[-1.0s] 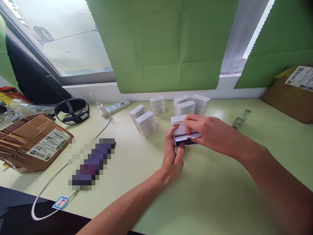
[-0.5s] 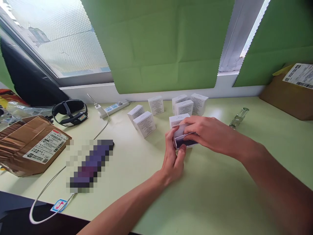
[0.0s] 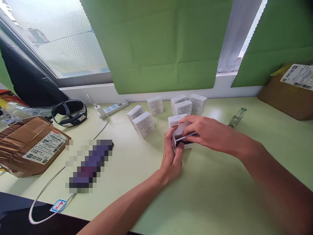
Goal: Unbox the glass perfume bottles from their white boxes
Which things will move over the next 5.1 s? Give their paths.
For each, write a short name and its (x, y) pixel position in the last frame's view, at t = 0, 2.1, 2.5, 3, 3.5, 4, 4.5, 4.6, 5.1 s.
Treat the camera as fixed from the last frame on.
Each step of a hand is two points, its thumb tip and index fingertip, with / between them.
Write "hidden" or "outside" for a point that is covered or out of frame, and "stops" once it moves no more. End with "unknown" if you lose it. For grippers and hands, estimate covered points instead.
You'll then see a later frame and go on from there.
white perfume box with printed text: (185, 138) (189, 142) (189, 143) (190, 143) stops
glass perfume bottle: (235, 120) (191, 121) (190, 130) (190, 128) (192, 129) (192, 131) (191, 130) (192, 130) (191, 135)
silver perfume cap: (242, 112) (203, 107) (193, 121) (195, 119) (199, 122) (192, 122) (188, 125) (188, 124) hidden
left hand: (181, 143)/(177, 127) (187, 139)/(182, 129) (189, 141)/(182, 127) (186, 139)/(183, 127) (187, 141)/(182, 127) (188, 141)/(185, 129) stops
right hand: (184, 136)/(182, 140) (197, 126)/(194, 117) (193, 132)/(194, 127) (194, 131)/(200, 128) (196, 134)/(197, 128) (195, 133)/(201, 131) (191, 134)/(201, 135) (188, 134)/(191, 131) (187, 125)/(185, 127)

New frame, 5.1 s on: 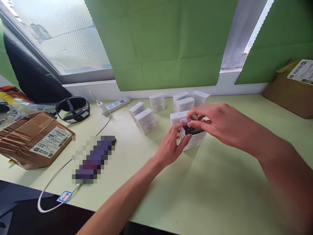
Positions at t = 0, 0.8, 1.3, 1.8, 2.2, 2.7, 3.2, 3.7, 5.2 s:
left hand: (190, 137)/(188, 125) (189, 138)/(188, 125) (189, 137)/(187, 125) (189, 138)/(186, 126) (189, 138)/(185, 125) (187, 138)/(187, 133) (184, 135)/(183, 122) (188, 138)/(186, 132) (188, 140)/(190, 136)
right hand: (189, 121)/(187, 124) (191, 124)/(190, 127) (191, 127)/(189, 129) (190, 126)/(189, 134) (197, 121)/(196, 124) (203, 132)/(198, 132) (200, 123)/(196, 128) (203, 124)/(190, 121) (198, 131)/(184, 127)

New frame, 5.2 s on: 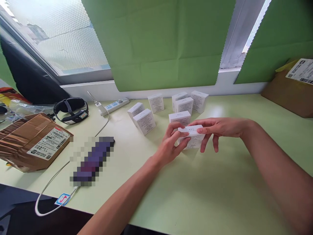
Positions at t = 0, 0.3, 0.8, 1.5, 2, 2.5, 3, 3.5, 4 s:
white perfume box with printed text: (191, 138) (192, 138) (191, 138) (205, 130) (210, 122) (209, 121) (209, 121) (210, 121) (209, 130)
white perfume box with printed text: (179, 119) (179, 119) (179, 119) (179, 119) (179, 119) (179, 119) (179, 119) (179, 122) (168, 118)
left hand: (187, 141)/(189, 137) (185, 141)/(194, 135) (186, 141)/(190, 130) (185, 139)/(185, 122) (185, 141)/(189, 143) (189, 148)/(192, 151) (190, 149)/(192, 152) (176, 129)/(165, 118) (167, 125)/(161, 119)
right hand: (197, 132)/(183, 128) (195, 130)/(183, 128) (195, 132)/(183, 128) (209, 138)/(204, 132) (216, 134)/(215, 120) (225, 129)/(221, 128) (225, 129)/(221, 129) (211, 129)/(214, 121) (217, 129)/(209, 126)

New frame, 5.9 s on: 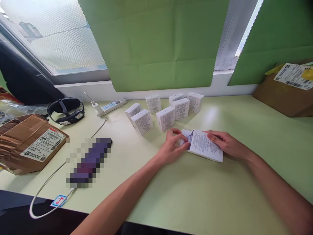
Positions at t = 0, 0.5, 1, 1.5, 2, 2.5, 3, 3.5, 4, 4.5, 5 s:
white perfume box with printed text: (205, 146) (205, 147) (200, 147) (200, 147) (206, 147) (201, 143) (202, 143) (201, 143) (199, 142) stops
white cardboard box insert: (188, 141) (187, 142) (182, 146) (183, 148) (188, 148) (184, 142) (184, 142) (183, 140) (182, 140) (179, 137) (182, 140)
left hand: (188, 143)/(188, 145) (187, 143)/(186, 134) (183, 145)/(178, 143) (185, 144)/(181, 148) (185, 143)/(183, 149) (185, 141)/(179, 150) (184, 140)/(181, 147) (184, 138)/(183, 145) (184, 136)/(185, 142) (181, 134)/(181, 141) (183, 137)/(183, 144)
right hand: (206, 136)/(197, 134) (206, 137)/(197, 136) (203, 160)/(195, 136) (205, 160)/(195, 136) (212, 158)/(200, 134) (202, 155)/(197, 134) (204, 157)/(198, 135) (211, 137)/(203, 128) (206, 130)/(198, 132) (204, 130)/(198, 130) (198, 155)/(194, 131)

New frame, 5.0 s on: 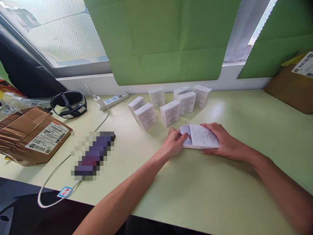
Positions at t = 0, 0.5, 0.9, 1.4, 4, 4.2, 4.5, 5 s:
white perfume box with printed text: (203, 137) (205, 137) (215, 136) (215, 131) (212, 135) (211, 135) (211, 134) (251, 120)
white cardboard box insert: (187, 136) (189, 136) (201, 137) (196, 129) (197, 133) (197, 133) (194, 133) (200, 130)
left hand: (189, 133)/(188, 139) (189, 132)/(187, 140) (193, 135)/(193, 131) (198, 147)/(202, 143) (205, 138)/(203, 143) (203, 136)/(199, 141) (200, 136)/(196, 140) (191, 130)/(189, 136)
right hand: (204, 152)/(200, 126) (208, 152)/(202, 127) (219, 150)/(209, 126) (217, 139)/(212, 122) (204, 144)/(203, 126) (204, 147)/(203, 125) (209, 146)/(206, 124) (247, 127)/(254, 110)

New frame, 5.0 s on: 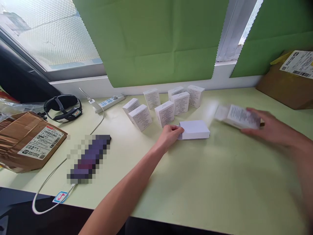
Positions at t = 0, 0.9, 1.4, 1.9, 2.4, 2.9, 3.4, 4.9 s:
white perfume box with printed text: (242, 117) (239, 91) stops
glass perfume bottle: hidden (204, 136) (207, 132) (226, 129) (219, 124) (209, 136) (203, 137) (202, 139)
white cardboard box insert: (194, 129) (195, 121) (186, 124) (186, 119) (217, 91) stops
silver perfume cap: hidden (193, 131) (188, 128) (185, 124) (183, 126) (216, 116) stops
left hand: (185, 130)/(183, 136) (194, 134)/(196, 130) (184, 123)/(186, 134) (183, 121)/(185, 128) (188, 125)/(186, 127) (199, 136)/(203, 129) (196, 133)/(193, 135) (197, 132)/(192, 136)
right hand: (239, 124)/(245, 108) (200, 144)/(195, 127) (210, 139)/(202, 125) (226, 130)/(215, 124) (212, 127)/(208, 121) (201, 141)/(195, 136) (196, 140)/(191, 135) (195, 140)/(189, 134)

